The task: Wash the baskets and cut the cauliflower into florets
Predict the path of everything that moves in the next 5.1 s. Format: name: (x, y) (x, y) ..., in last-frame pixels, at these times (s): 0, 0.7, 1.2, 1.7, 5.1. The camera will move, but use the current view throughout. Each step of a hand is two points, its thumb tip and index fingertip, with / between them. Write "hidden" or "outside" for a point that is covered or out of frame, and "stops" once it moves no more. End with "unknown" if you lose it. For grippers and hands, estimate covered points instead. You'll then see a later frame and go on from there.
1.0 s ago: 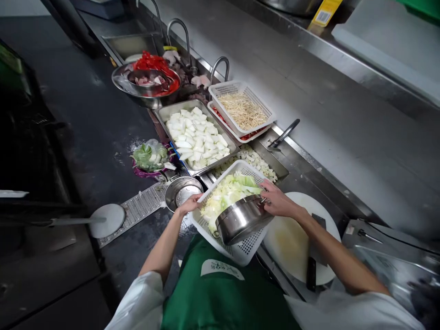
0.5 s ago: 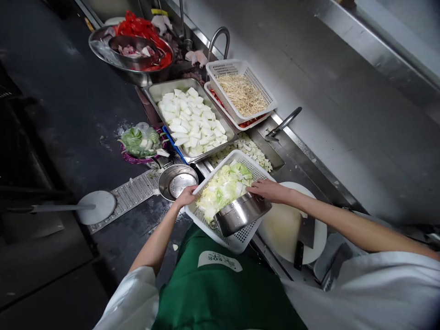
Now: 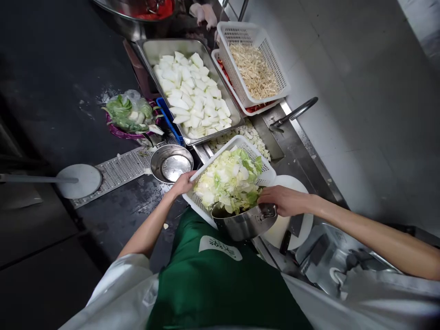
white perforated basket of cabbage: (229, 183) (231, 182) (228, 182) (232, 179) (240, 177)
steel pot with handles: (245, 220) (262, 228) (264, 217) (270, 229) hidden
left hand: (194, 183)/(201, 172) (196, 180)/(205, 168) (197, 178)/(205, 168) (199, 182)/(210, 174) (209, 174)/(211, 161)
right hand: (277, 206)/(258, 208) (289, 207)/(280, 215) (287, 192)/(284, 203) (297, 215)/(295, 224) outside

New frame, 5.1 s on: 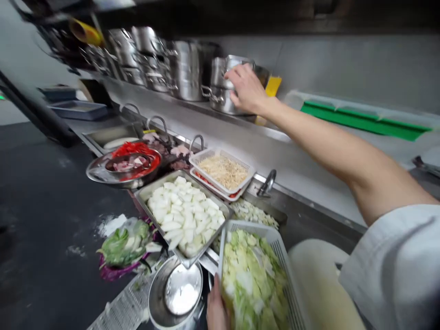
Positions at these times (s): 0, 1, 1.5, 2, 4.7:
white perforated basket of cabbage: (258, 280) (269, 294) (300, 301) (331, 307) (341, 291)
right hand: (228, 92)/(227, 86) (303, 231)/(296, 229) (346, 278)/(334, 271) (336, 262)/(327, 250) (349, 261)/(350, 262)

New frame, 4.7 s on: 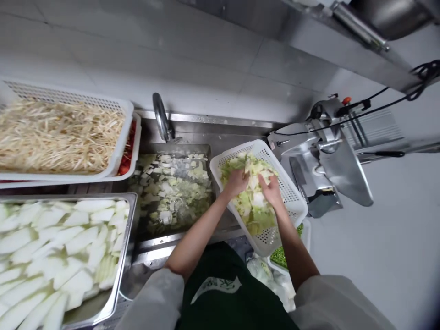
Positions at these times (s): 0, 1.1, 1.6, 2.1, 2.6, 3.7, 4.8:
handful of chopped cabbage: hidden hidden hidden (175, 203) (270, 181) hidden hidden

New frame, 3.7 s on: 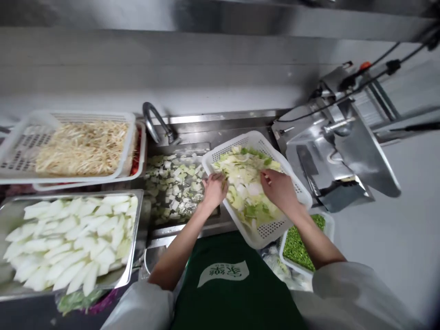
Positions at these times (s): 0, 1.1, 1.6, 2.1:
handful of chopped cabbage: hidden hidden (197, 205) (176, 181)

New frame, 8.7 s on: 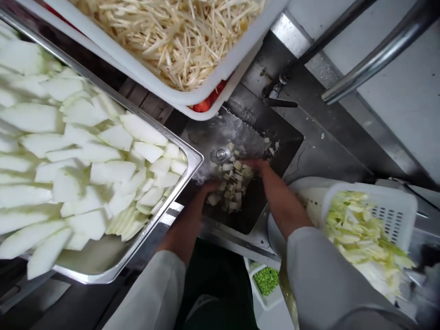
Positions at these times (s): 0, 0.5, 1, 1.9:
handful of chopped cabbage: hidden (231, 204) (363, 271) hidden

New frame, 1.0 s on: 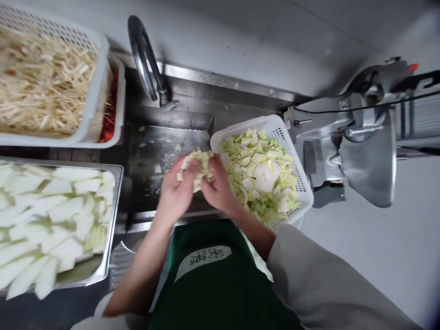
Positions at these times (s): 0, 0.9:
left hand: (196, 160)/(199, 158) (220, 187)/(224, 189)
right hand: (197, 175)/(194, 161) (286, 185)/(281, 175)

